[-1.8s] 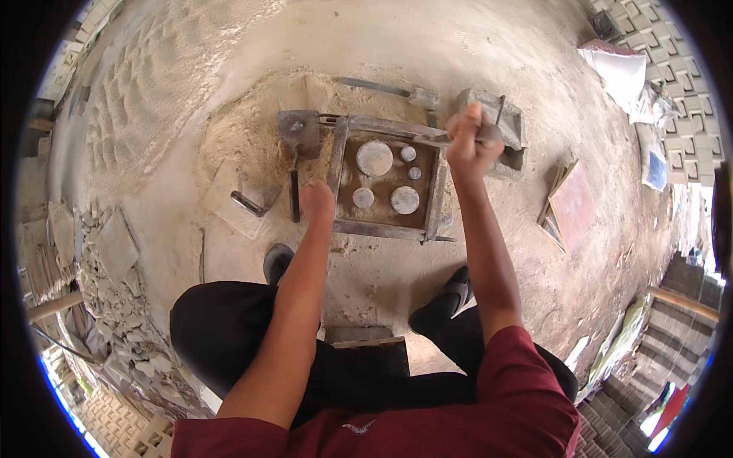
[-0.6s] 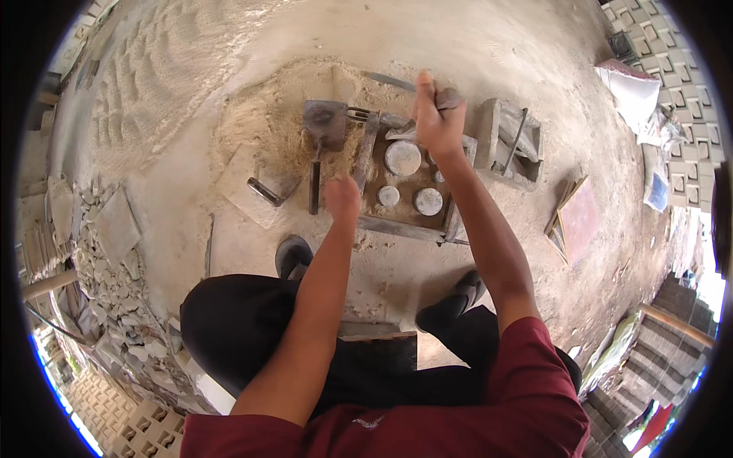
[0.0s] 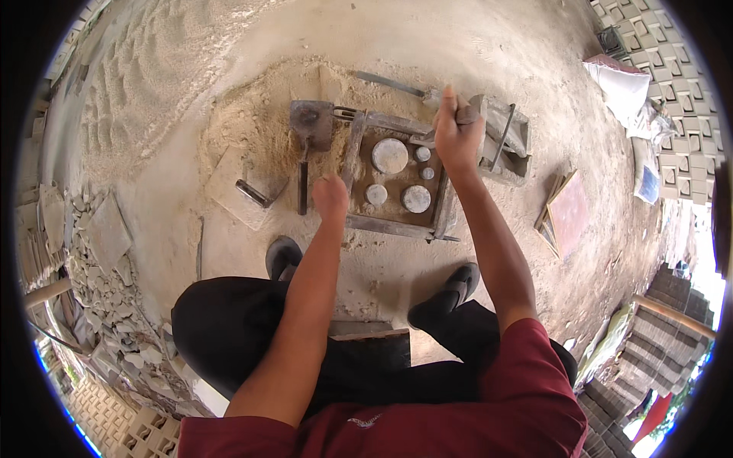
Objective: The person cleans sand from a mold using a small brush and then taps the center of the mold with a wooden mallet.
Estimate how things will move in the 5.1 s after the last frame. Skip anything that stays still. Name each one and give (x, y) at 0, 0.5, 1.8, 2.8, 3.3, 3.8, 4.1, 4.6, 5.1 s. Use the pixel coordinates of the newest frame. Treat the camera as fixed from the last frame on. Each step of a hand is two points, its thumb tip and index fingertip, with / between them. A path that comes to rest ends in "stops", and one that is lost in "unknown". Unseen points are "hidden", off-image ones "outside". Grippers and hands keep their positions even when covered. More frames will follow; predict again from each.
long flat metal tamping bar: (458, 119) (468, 122) (379, 99) (439, 111) (471, 118) (495, 132) (438, 118) (382, 110) (378, 120)
left hand: (328, 173)/(332, 185) (323, 168)/(329, 180) (396, 90)/(381, 115) (465, 107)/(447, 121) (490, 129)/(463, 132) (557, 138)/(552, 62) (497, 78)/(425, 37) (320, 129)/(299, 101) (334, 143)/(315, 120)
right hand: (458, 92)/(450, 122) (456, 98)/(451, 122) (600, 208)/(600, 193) (613, 227)/(603, 213) (598, 202)/(596, 177) (474, 151)/(477, 124) (421, 113)/(426, 116) (376, 75)/(379, 78) (377, 76)/(380, 77)

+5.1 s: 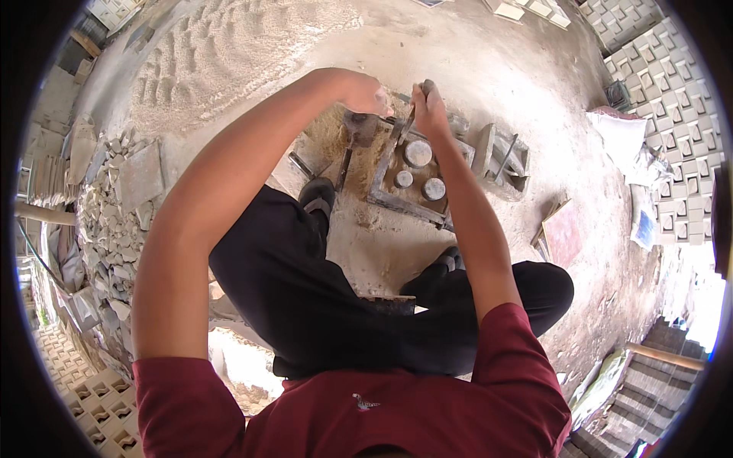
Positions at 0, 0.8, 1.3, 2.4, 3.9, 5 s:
long flat metal tamping bar: (411, 117) (423, 119) (437, 99) (415, 143) (439, 178) (442, 187)
left hand: (386, 116)/(371, 106) (386, 116)/(371, 103) (378, 123)/(362, 111) (399, 131)/(387, 118) (406, 152)/(397, 133) (414, 150)/(403, 133)
right hand: (415, 86)/(417, 89) (421, 90)/(419, 101) (428, 86)/(422, 101) (425, 120)/(419, 135) (425, 163)/(425, 180) (433, 172)/(430, 189)

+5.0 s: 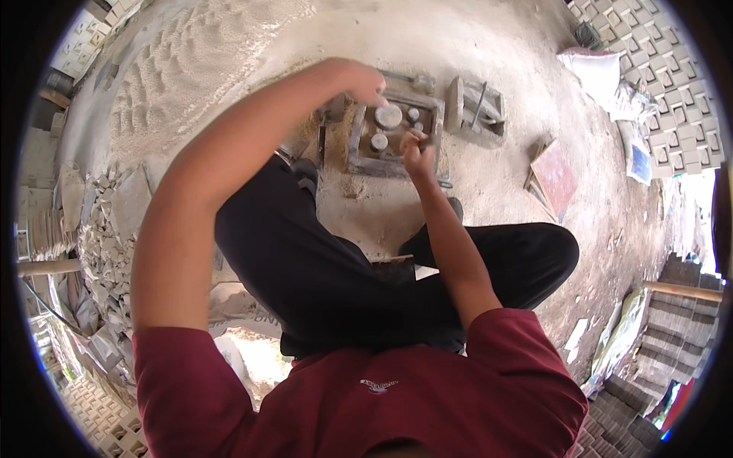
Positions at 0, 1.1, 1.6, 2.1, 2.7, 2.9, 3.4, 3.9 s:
long flat metal tamping bar: (419, 141) (398, 93) (404, 100) (416, 120) (422, 107) (415, 94) (415, 108) (418, 121)
left hand: (383, 109)/(371, 97) (344, 116)/(332, 107) (347, 116)/(336, 106) (360, 118)/(349, 107) (354, 112)/(345, 101) (350, 112)/(342, 101) (355, 105)/(346, 96) (366, 106)/(360, 96)
right hand: (407, 128)/(408, 145) (384, 72)/(387, 89) (395, 88)/(396, 105) (413, 96)/(419, 112) (422, 74)/(420, 93) (423, 64)/(423, 80) (417, 82)/(415, 96) (408, 109)/(406, 121)

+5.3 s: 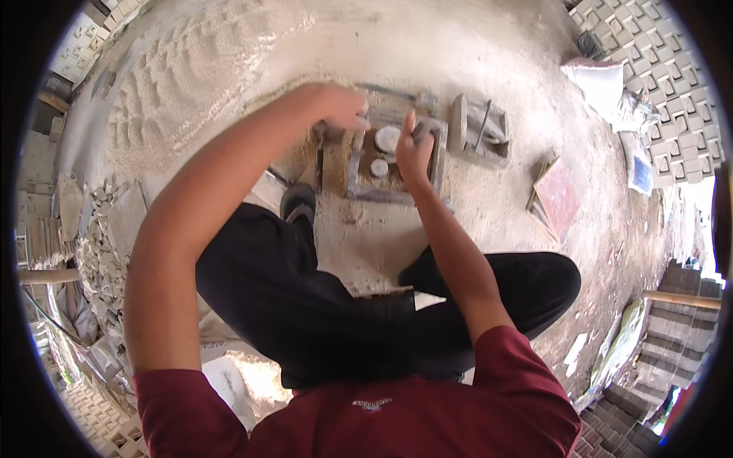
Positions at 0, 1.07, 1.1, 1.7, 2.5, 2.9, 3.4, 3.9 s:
long flat metal tamping bar: (417, 135) (432, 126) (441, 132) (461, 122) (417, 132) (404, 146) (408, 146) (421, 150)
left hand: (368, 127)/(359, 112) (382, 137)/(377, 120) (388, 137)/(384, 120) (368, 141)/(364, 125) (369, 144)/(359, 127) (360, 140)/(351, 127) (375, 138)/(366, 122) (383, 139)/(375, 123)
right hand: (412, 109)/(407, 135) (422, 118)/(426, 135) (424, 121)/(427, 138) (458, 108)/(444, 123) (407, 114)/(413, 129) (390, 139)/(397, 149) (404, 123)/(404, 140) (413, 126)/(412, 150)

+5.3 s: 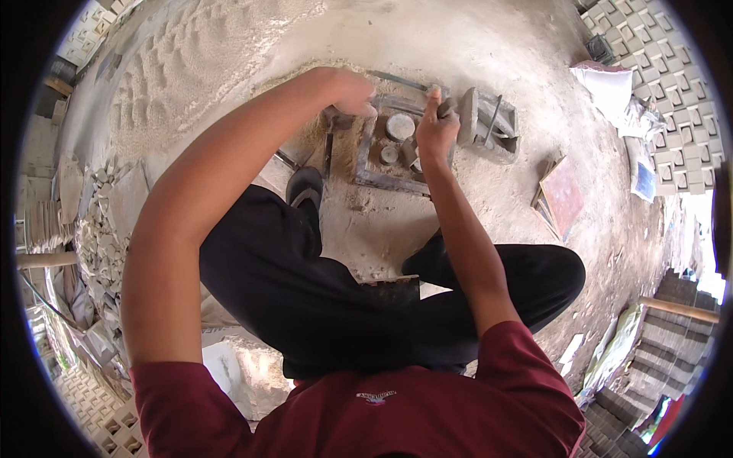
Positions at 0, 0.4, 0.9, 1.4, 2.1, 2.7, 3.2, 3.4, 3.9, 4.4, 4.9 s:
long flat metal tamping bar: (433, 124) (440, 127) (441, 109) (437, 81) (445, 96) (458, 95) (450, 101) (437, 99) (414, 79) (413, 93) (427, 88)
left hand: (372, 115)/(363, 103) (385, 119)/(376, 105) (380, 119)/(370, 105) (386, 122)/(377, 108) (380, 123)/(372, 110) (361, 103)/(349, 113) (357, 129)/(358, 140) (357, 133)/(357, 143) (366, 141)/(365, 152) (362, 139)/(360, 149) (360, 134)/(359, 146)
right hand: (434, 91)/(429, 118) (443, 102)/(432, 127) (453, 76)/(442, 99) (433, 42)/(438, 67) (439, 77)/(440, 90) (446, 83)/(445, 95) (451, 86)/(447, 100) (437, 82)/(433, 95) (398, 69)/(402, 84) (396, 81)/(404, 97) (413, 79)/(414, 93)

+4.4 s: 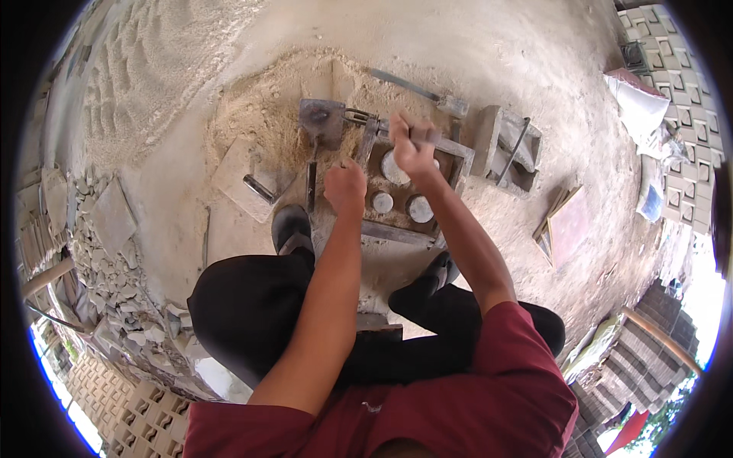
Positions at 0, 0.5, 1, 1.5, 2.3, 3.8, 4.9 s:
long flat metal tamping bar: (415, 135) (434, 118) (444, 142) (469, 146) (474, 161) (480, 163) (488, 153)
right hand: (392, 116)/(401, 137) (417, 104)/(415, 125) (441, 118)/(440, 141) (464, 123)/(460, 145) (490, 140)/(477, 161) (484, 143)/(477, 165) (487, 143)/(475, 159)

